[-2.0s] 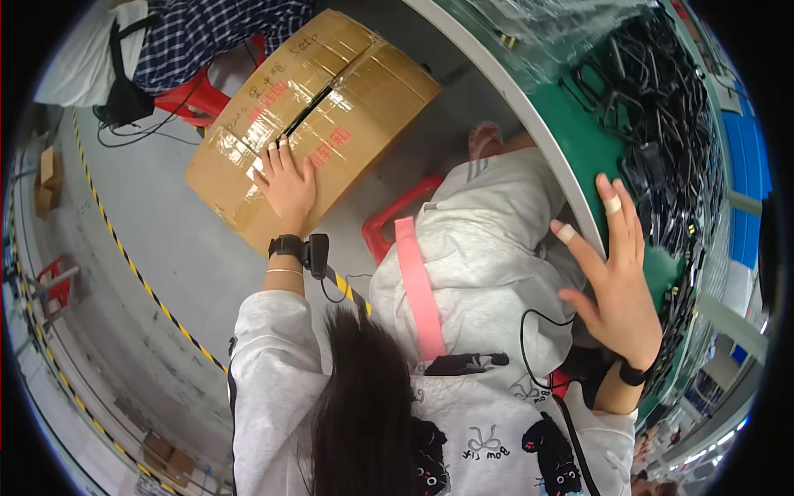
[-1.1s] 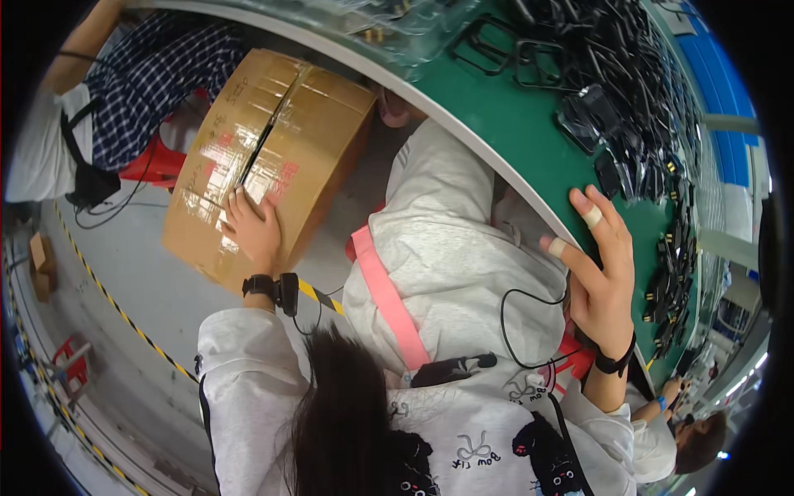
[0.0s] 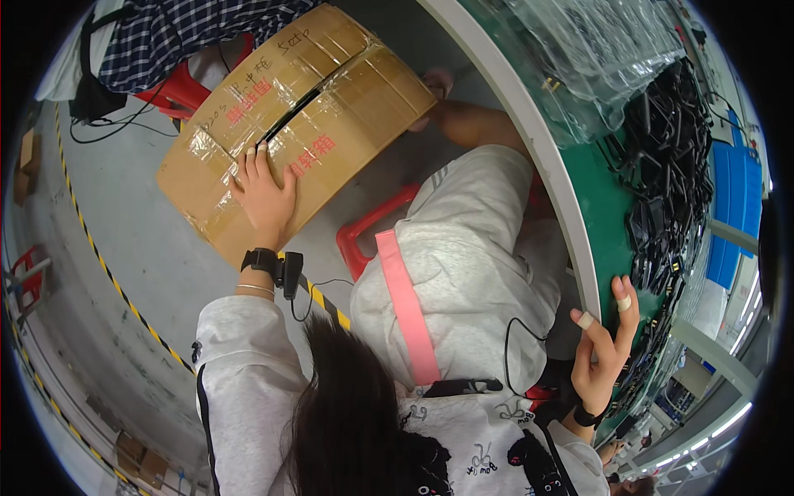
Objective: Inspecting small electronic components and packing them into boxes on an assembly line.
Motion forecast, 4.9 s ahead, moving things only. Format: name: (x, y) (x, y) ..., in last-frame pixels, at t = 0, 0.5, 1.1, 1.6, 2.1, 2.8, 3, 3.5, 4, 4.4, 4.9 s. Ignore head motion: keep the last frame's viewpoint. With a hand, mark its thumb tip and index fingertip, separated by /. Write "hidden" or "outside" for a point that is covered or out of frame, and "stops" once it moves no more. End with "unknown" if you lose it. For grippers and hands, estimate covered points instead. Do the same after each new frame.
black plastic watch frame: hidden hidden hidden hidden hidden hidden hidden hidden (405, 249) (697, 217) hidden
right hand: (596, 335)/(580, 315) (599, 332)/(584, 316) (598, 341)/(584, 318) (618, 320)/(637, 265) (649, 330)/(686, 303) (654, 330)/(697, 302) (650, 322)/(690, 296) (615, 316)/(638, 262) (574, 304)/(585, 262) (553, 306)/(574, 262) (550, 305)/(573, 265)

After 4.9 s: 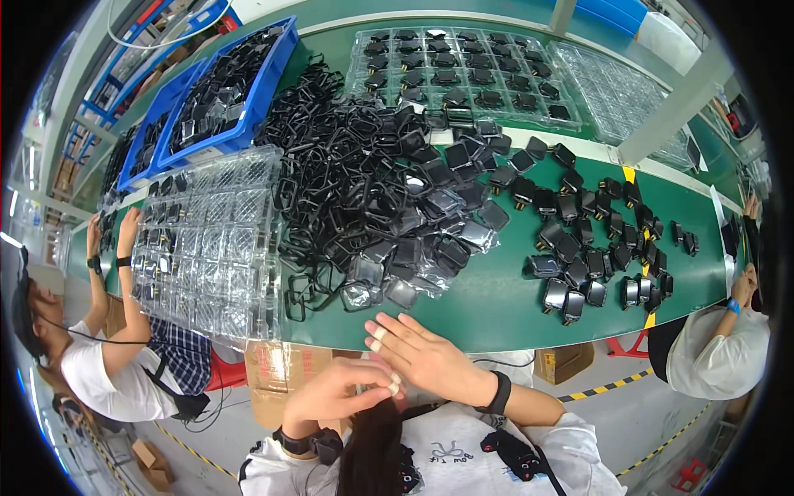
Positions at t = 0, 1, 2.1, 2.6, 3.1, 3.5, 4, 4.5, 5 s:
left hand: (385, 399)/(394, 389) (366, 370)/(368, 356) (299, 374)/(294, 355) (127, 272)/(124, 259) (322, 328)/(322, 305) (452, 432)/(464, 423) (339, 388)/(336, 380) (315, 374)/(291, 370) (315, 374)/(293, 369)
right hand: (397, 361)/(374, 338) (487, 386)/(466, 383) (534, 359)/(533, 352) (535, 318)/(536, 309) (549, 357)/(552, 348) (564, 347)/(548, 335) (587, 322)/(567, 333) (591, 315)/(573, 328) (560, 331)/(540, 344)

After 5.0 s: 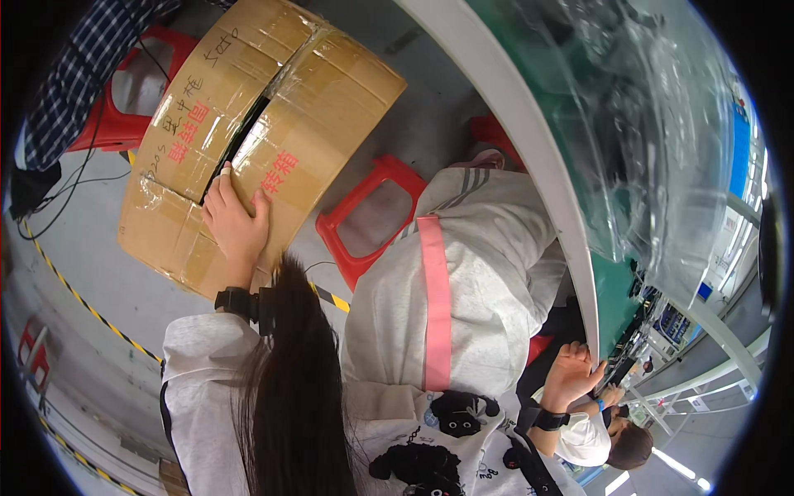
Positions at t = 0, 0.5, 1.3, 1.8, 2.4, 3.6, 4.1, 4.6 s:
left hand: (257, 192)/(225, 165) (260, 192)/(225, 166) (252, 194)/(226, 171) (397, 218)/(392, 220) (363, 158)/(356, 139) (374, 139)/(362, 126) (374, 209)/(372, 206) (347, 149)/(348, 139)
right hand: (604, 360)/(586, 356) (415, 229)/(410, 226) (496, 342)/(487, 308) (568, 366)/(569, 362) (542, 377)/(541, 373) (523, 293)/(524, 288) (511, 296)/(510, 290) (530, 309)/(534, 298)

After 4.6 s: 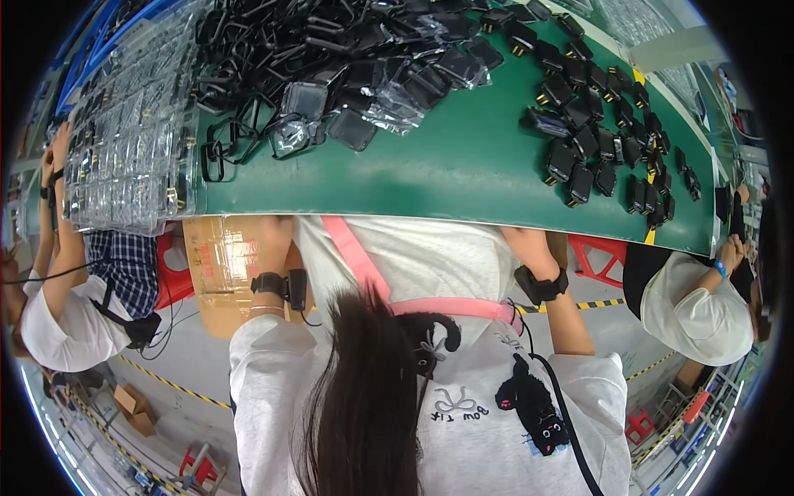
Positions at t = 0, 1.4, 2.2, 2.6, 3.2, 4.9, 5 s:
left hand: (281, 214)/(279, 208) (341, 219)/(333, 202) (277, 200)/(275, 190) (269, 203)/(270, 193) (299, 188)/(302, 178) (406, 205)/(406, 203) (404, 209)/(403, 206)
right hand: (493, 220)/(495, 206) (502, 233)/(507, 218) (527, 215)/(526, 206) (513, 249)/(506, 248) (520, 213)/(522, 205) (573, 234)/(566, 224) (574, 233)/(568, 222)

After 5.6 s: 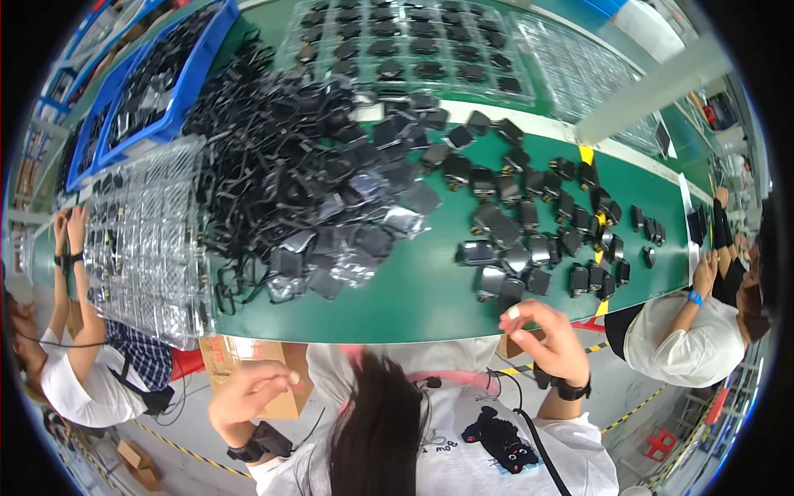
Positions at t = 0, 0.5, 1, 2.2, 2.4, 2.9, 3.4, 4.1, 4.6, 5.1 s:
black smartwatch body: hidden (397, 213) (373, 236) (465, 278) (461, 279) (443, 288) (388, 304) (349, 270) (376, 269) (409, 274)
black plastic watch frame: hidden hidden hidden (495, 275) (481, 288) (446, 288) (388, 303) (349, 270) (376, 269) (410, 276)
square watch screen with clear film: hidden hidden hidden hidden hidden hidden hidden (401, 254) (409, 269) (417, 272)
left hand: (285, 381)/(291, 387) (370, 244)/(378, 235) (349, 239)/(350, 227) (467, 299)/(475, 257) (465, 305)/(468, 253) (442, 315)/(451, 266) (396, 328)/(397, 264) (367, 299)/(337, 238) (381, 295)/(355, 244) (423, 309)/(409, 250)
right hand: (514, 334)/(510, 316) (413, 225)/(405, 197) (394, 253)/(389, 232) (504, 296)/(510, 286) (492, 301)/(498, 294) (464, 308)/(461, 297) (413, 284)/(406, 251) (405, 296)/(423, 232) (412, 302)/(420, 257) (413, 290)/(424, 256)

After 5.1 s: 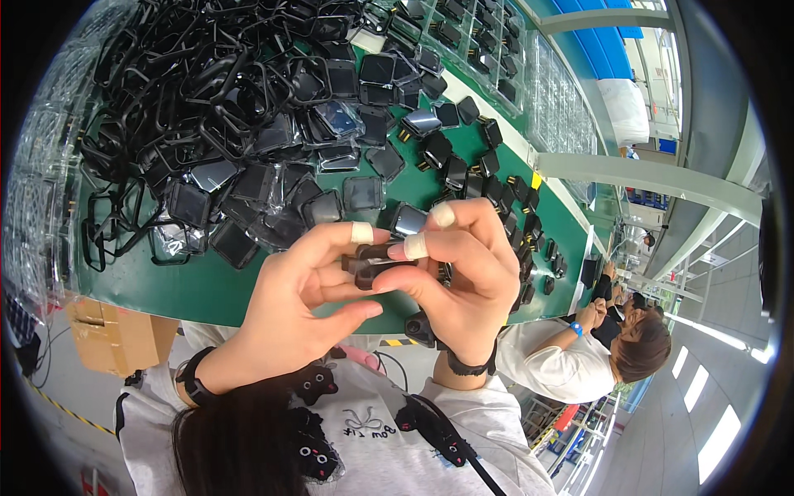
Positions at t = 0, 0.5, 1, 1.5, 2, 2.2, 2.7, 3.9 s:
black smartwatch body: (370, 264) (363, 269) (378, 299) (371, 302) (381, 295) (372, 268) stops
black plastic watch frame: (370, 267) (363, 271) (378, 300) (371, 302) (381, 295) (372, 268) stops
square watch screen with clear film: (387, 268) (375, 271) (380, 301) (372, 304) (382, 297) (373, 270) (369, 265) (369, 265)
black smartwatch body: (444, 208) (444, 208) (444, 208) (444, 208) (444, 208) (445, 210) (339, 243) (321, 257)
left hand: (373, 308)/(377, 233) (366, 303)/(368, 244) (360, 295)/(363, 281) (365, 314)/(357, 298) (371, 310)/(376, 293) (362, 265)/(371, 245) (339, 263)/(353, 198) (313, 277)/(317, 219)
right hand: (371, 286)/(400, 249) (360, 277)/(385, 251) (371, 323)/(393, 287) (366, 324)/(389, 290) (387, 309)/(402, 286) (434, 231)/(445, 204) (418, 185)/(415, 142) (359, 246)/(361, 215)

